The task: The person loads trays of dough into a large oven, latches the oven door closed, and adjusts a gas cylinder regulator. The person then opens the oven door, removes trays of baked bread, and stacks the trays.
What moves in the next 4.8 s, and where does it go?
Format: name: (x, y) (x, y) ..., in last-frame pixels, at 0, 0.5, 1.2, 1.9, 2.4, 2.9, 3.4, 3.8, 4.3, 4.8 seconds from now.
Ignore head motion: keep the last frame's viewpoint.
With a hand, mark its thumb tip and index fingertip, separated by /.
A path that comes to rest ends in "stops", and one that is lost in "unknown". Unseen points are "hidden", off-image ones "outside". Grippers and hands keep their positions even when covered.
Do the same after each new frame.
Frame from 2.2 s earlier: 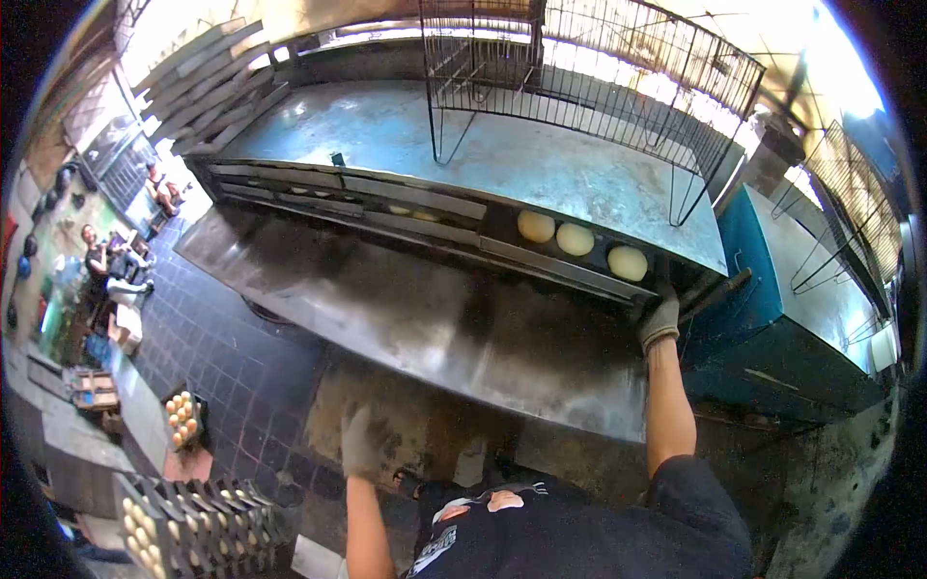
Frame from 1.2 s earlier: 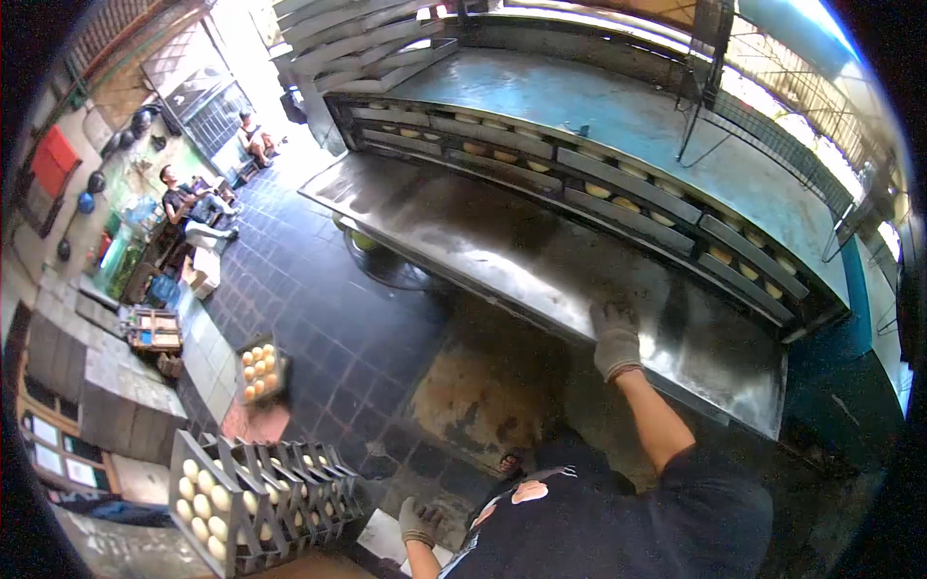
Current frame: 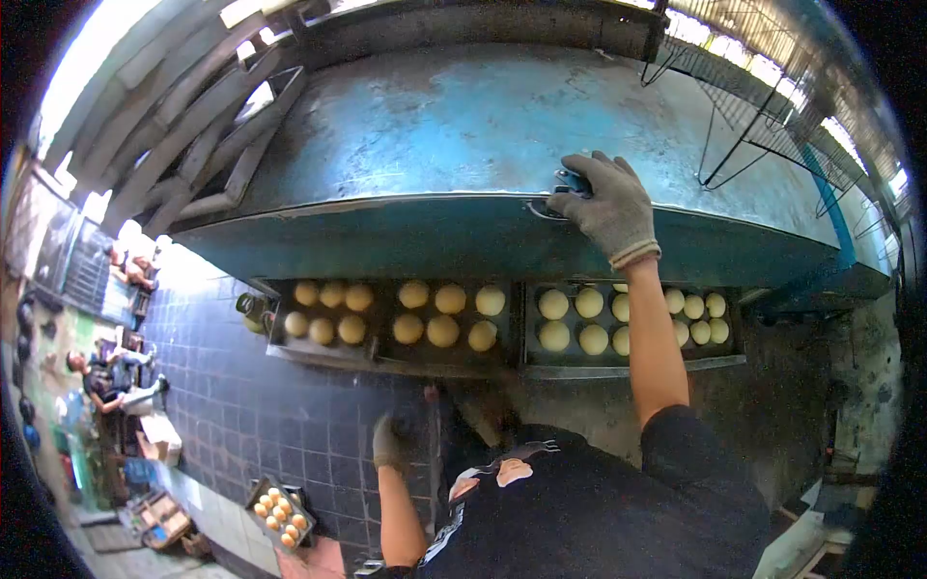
upper blue oven door: (507, 240) (458, 208) stops
lower blue oven door: (507, 365) (507, 365) (507, 365) (507, 365) (569, 358) (563, 290) (467, 283) stops
left hand: (387, 414)/(396, 415) (392, 343)/(391, 336) (408, 306)/(409, 299) (467, 375)/(474, 378) (509, 367)/(496, 359) (516, 280)/(508, 273) (437, 440)/(439, 437) (390, 573)/(402, 572) (291, 483)/(299, 484) (214, 429)/(216, 430)
right hand: (562, 204)/(571, 166) (547, 195)/(567, 167) (634, 355)/(634, 355) (659, 304)/(656, 304) (579, 339)/(578, 335) (561, 306)/(557, 291) (553, 357)/(554, 344) (492, 438)/(498, 423) (334, 425)/(349, 415) (258, 371)/(274, 366)

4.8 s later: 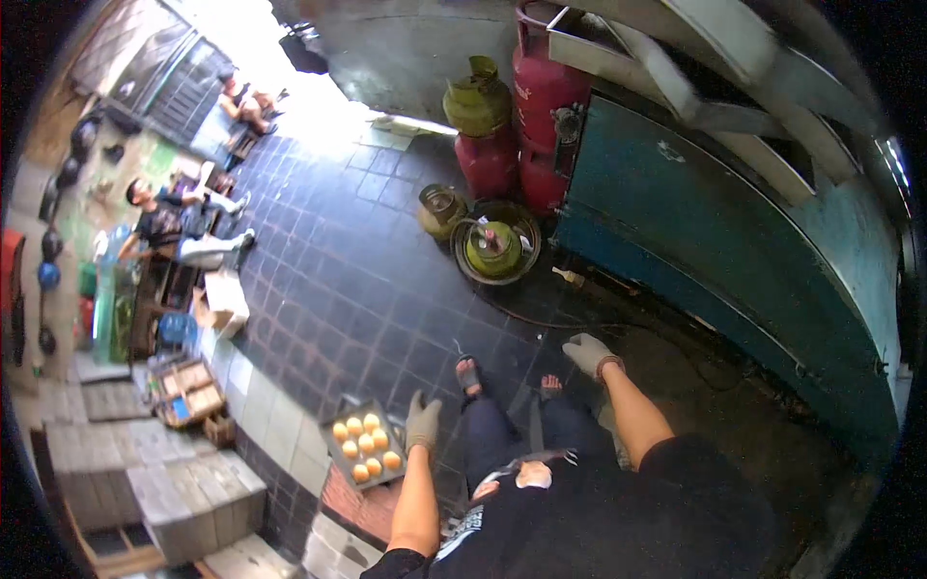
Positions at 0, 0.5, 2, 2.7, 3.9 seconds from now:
left hand: (435, 401)/(419, 392) (473, 256)/(464, 239) (497, 240)/(495, 231) (484, 234)/(473, 225) (493, 253)/(498, 248)
right hand: (565, 348)/(574, 340) (499, 304)/(506, 301) stops

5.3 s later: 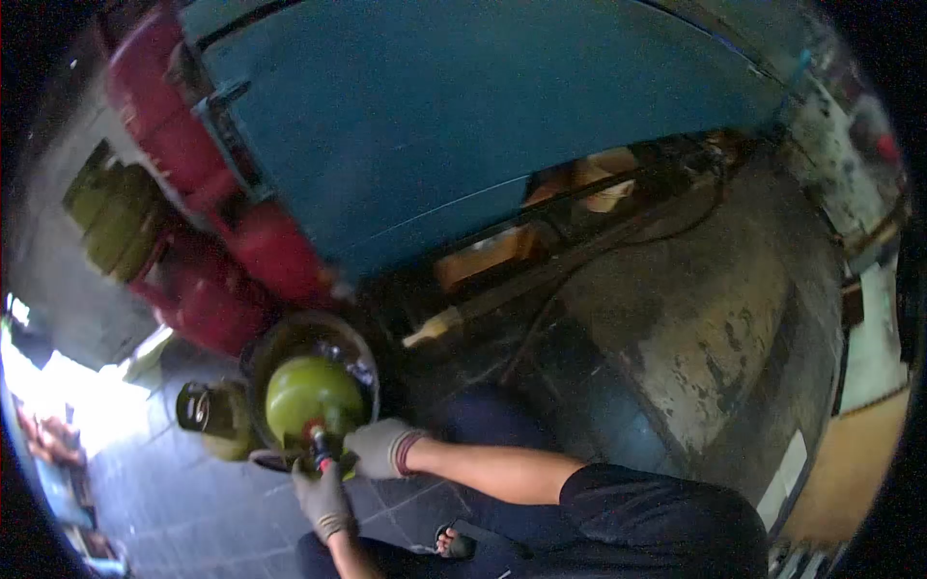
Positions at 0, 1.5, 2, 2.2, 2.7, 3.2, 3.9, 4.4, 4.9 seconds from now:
left hand: (330, 463)/(304, 459) (335, 477)/(333, 460) (338, 474)/(335, 464) (335, 477)/(334, 462) (318, 463)/(327, 487) (335, 465)/(337, 478) (333, 466)/(334, 483) (348, 466)/(334, 489) (344, 459)/(325, 471)
right hand: (363, 462)/(364, 452) (369, 459)/(370, 446) (370, 459)/(369, 445) (370, 460)/(368, 446) (355, 444)/(364, 430) (361, 448)/(365, 435) stops

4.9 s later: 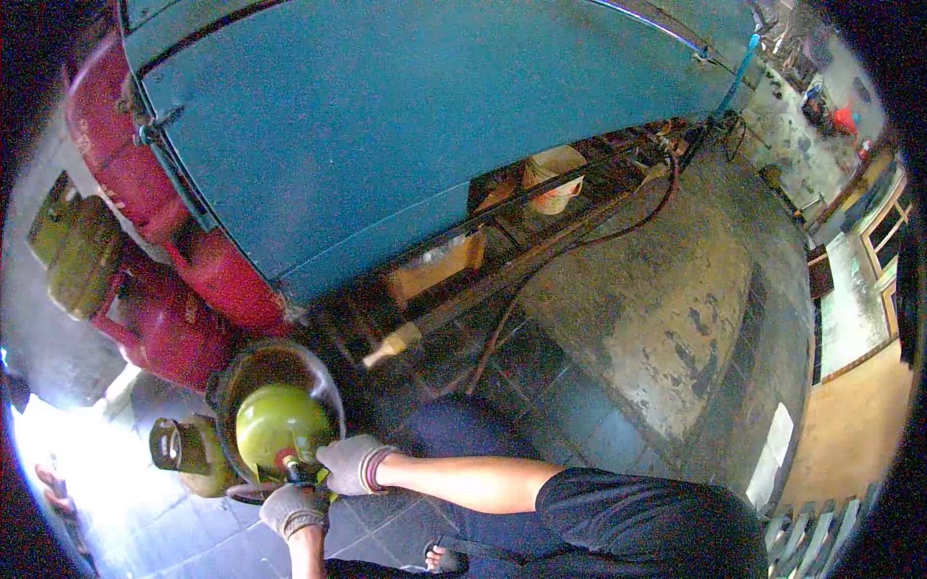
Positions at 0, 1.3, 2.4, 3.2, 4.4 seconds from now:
left hand: (318, 485)/(301, 499) (318, 492)/(320, 513) (312, 498)/(320, 512) (313, 495)/(308, 516) (317, 501)/(319, 502)

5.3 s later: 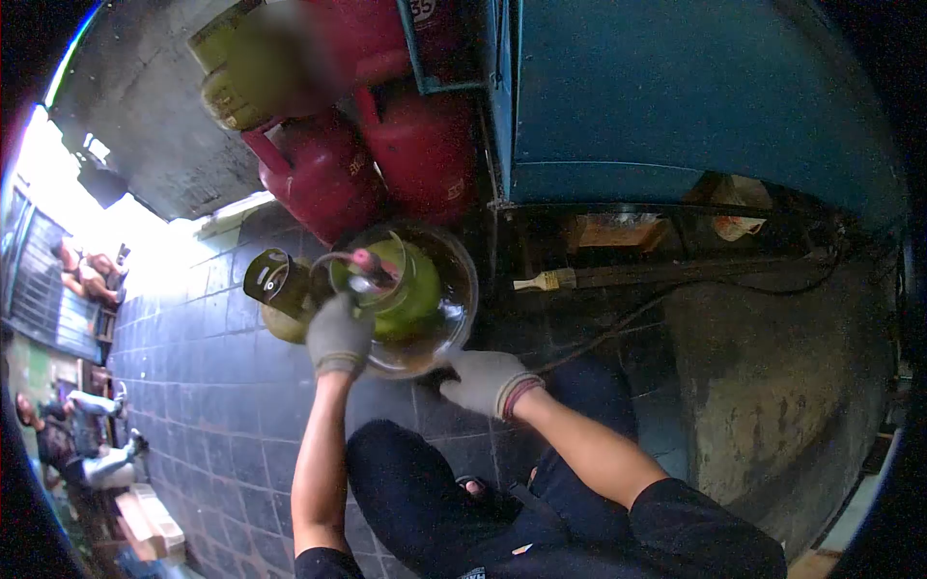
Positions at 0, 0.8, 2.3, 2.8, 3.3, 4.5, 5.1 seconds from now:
green gas cylinder with regulator: (388, 289) (392, 287) (404, 287) (401, 286) (400, 286) (401, 303) (410, 307)
left hand: (371, 306)/(358, 310) (386, 283)/(399, 272) (375, 250)/(395, 237) (363, 258)/(376, 243) (361, 253)/(383, 245) (402, 324)/(417, 329) (386, 283)/(375, 264)
right hand: (448, 384)/(457, 366) (459, 384)/(463, 369) (467, 388)/(465, 365) (466, 390)/(464, 368) (460, 387)/(463, 375) (429, 393)/(435, 381) (455, 402)/(455, 380)

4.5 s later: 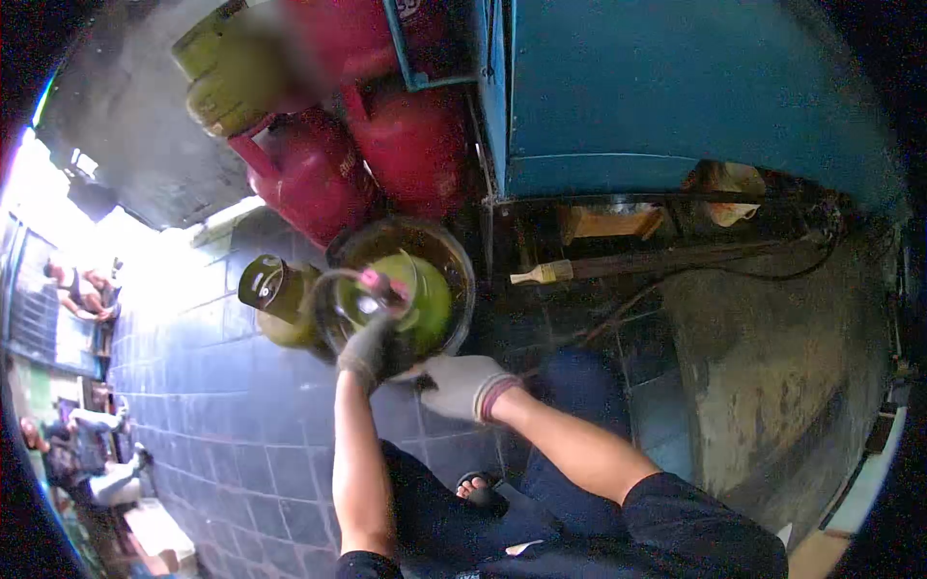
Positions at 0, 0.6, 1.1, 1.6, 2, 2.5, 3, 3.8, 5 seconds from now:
left hand: (399, 324)/(414, 328) (381, 283)/(369, 265) (381, 284)/(371, 264) (382, 283)/(367, 263) (380, 288)/(368, 263) outside unknown
right hand: (429, 393)/(434, 380) (456, 400)/(455, 378) (456, 401)/(456, 380) (457, 401)/(458, 383) (458, 400)/(456, 377) (482, 549)/(476, 535) unknown

